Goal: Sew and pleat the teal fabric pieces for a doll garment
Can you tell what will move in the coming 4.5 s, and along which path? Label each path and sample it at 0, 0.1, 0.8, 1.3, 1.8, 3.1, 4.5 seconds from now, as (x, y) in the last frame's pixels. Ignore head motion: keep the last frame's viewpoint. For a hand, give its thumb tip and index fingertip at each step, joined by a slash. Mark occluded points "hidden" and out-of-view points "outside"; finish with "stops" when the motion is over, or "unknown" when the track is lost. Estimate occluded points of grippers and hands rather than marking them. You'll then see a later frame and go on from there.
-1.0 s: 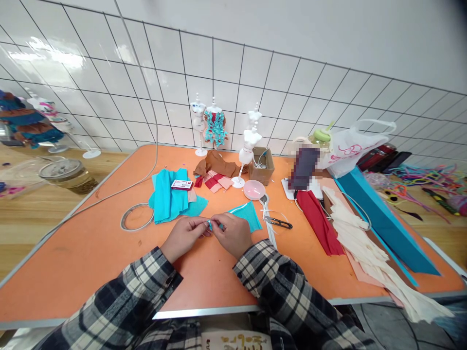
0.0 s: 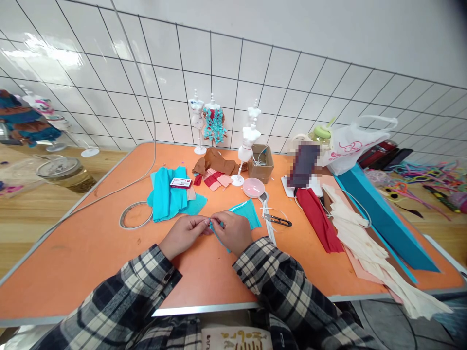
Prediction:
teal fabric piece with taped edge: (239, 214) (239, 214) (239, 214) (240, 213) (239, 214) (222, 240) (184, 257)
thin white tape backing strip: (236, 207) (236, 207) (237, 207) (238, 208) (236, 207) (215, 220) (241, 225)
left hand: (212, 221)/(215, 231) (212, 222)/(215, 232) (210, 222)/(212, 233) (213, 224)/(215, 231) (211, 224)/(211, 235) (208, 228)/(208, 234) (154, 240)/(147, 253)
right hand: (213, 220)/(211, 221) (213, 220)/(211, 221) (212, 221)/(211, 221) (213, 221)/(210, 222) (211, 223)/(210, 222) (220, 218)/(219, 219) (271, 220)/(271, 222)

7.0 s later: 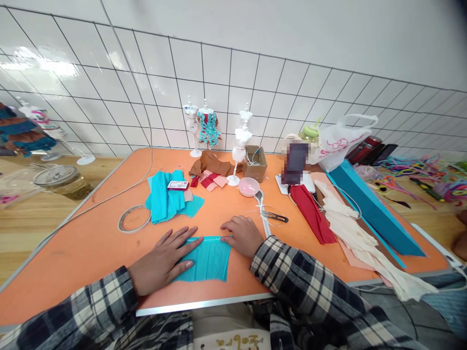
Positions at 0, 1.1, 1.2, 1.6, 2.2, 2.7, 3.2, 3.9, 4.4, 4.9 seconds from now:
left hand: (189, 261)/(201, 240) (204, 241)/(203, 237) (204, 241)/(204, 238) (202, 242)/(205, 237) (200, 240)/(205, 238) (197, 241)/(207, 243) (195, 245)/(209, 247) (195, 246)/(209, 246) (202, 240)/(207, 233) (200, 241)/(201, 240)
right hand: (221, 240)/(222, 230) (219, 240)/(221, 236) (221, 240)/(222, 236) (224, 238)/(223, 236) (223, 239)/(219, 236) (226, 239)/(220, 241) (233, 238)/(229, 233) (234, 242)/(232, 243) (215, 241)/(213, 236) (206, 244)/(208, 239)

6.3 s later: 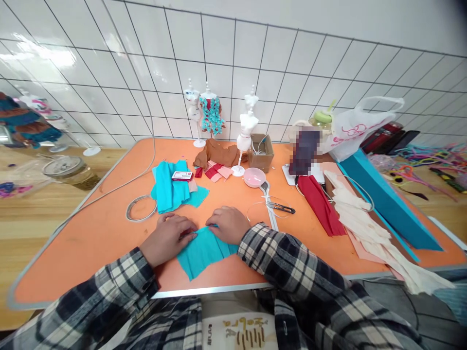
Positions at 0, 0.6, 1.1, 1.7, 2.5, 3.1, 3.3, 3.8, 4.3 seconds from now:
left hand: (195, 234)/(196, 233) (180, 236)/(177, 238) (179, 236)/(181, 235) (174, 238)/(183, 242) (174, 240)/(186, 242) (181, 248)/(185, 230) (177, 253)/(190, 237) (206, 261)/(206, 229) (205, 266)/(208, 234)
right hand: (208, 229)/(207, 227) (207, 230)/(207, 230) (208, 229)/(204, 227) (208, 230)/(207, 232) (203, 238)/(202, 235) (203, 239)/(202, 236) (206, 235)/(201, 234) (210, 235)/(210, 234) (226, 237)/(219, 233)

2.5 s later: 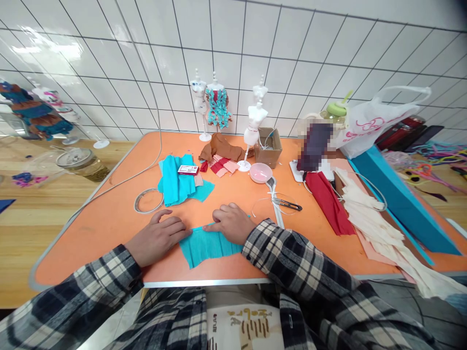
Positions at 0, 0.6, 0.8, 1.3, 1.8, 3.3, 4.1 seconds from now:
teal fabric piece with taped edge: (210, 245) (207, 245) (208, 245) (216, 245) (217, 244) (218, 243) (222, 239)
left hand: (180, 233)/(192, 235) (187, 240)/(191, 223) (183, 244)/(195, 230) (212, 254)/(211, 223) (211, 259)/(214, 227) (208, 259)/(218, 229) (237, 251)/(238, 222)
right hand: (209, 231)/(207, 229) (209, 232)/(207, 230) (211, 229)/(206, 227) (215, 229)/(216, 228) (231, 232)/(224, 227) (241, 226)/(240, 224) (249, 230)/(242, 225)

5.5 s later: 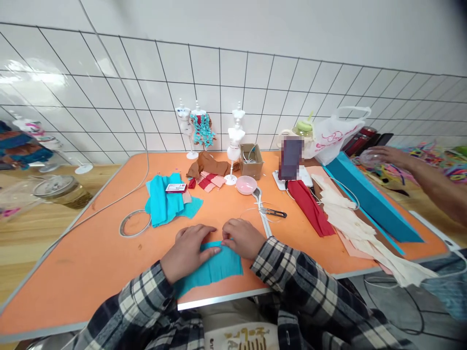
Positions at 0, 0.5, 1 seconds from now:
teal fabric piece with taped edge: (210, 266) (212, 259) (216, 247)
left hand: (217, 248)/(217, 235) (219, 244)/(217, 249) (219, 236)/(220, 243)
right hand: (222, 245)/(225, 241) (222, 239)/(223, 238) (226, 229)/(225, 230)

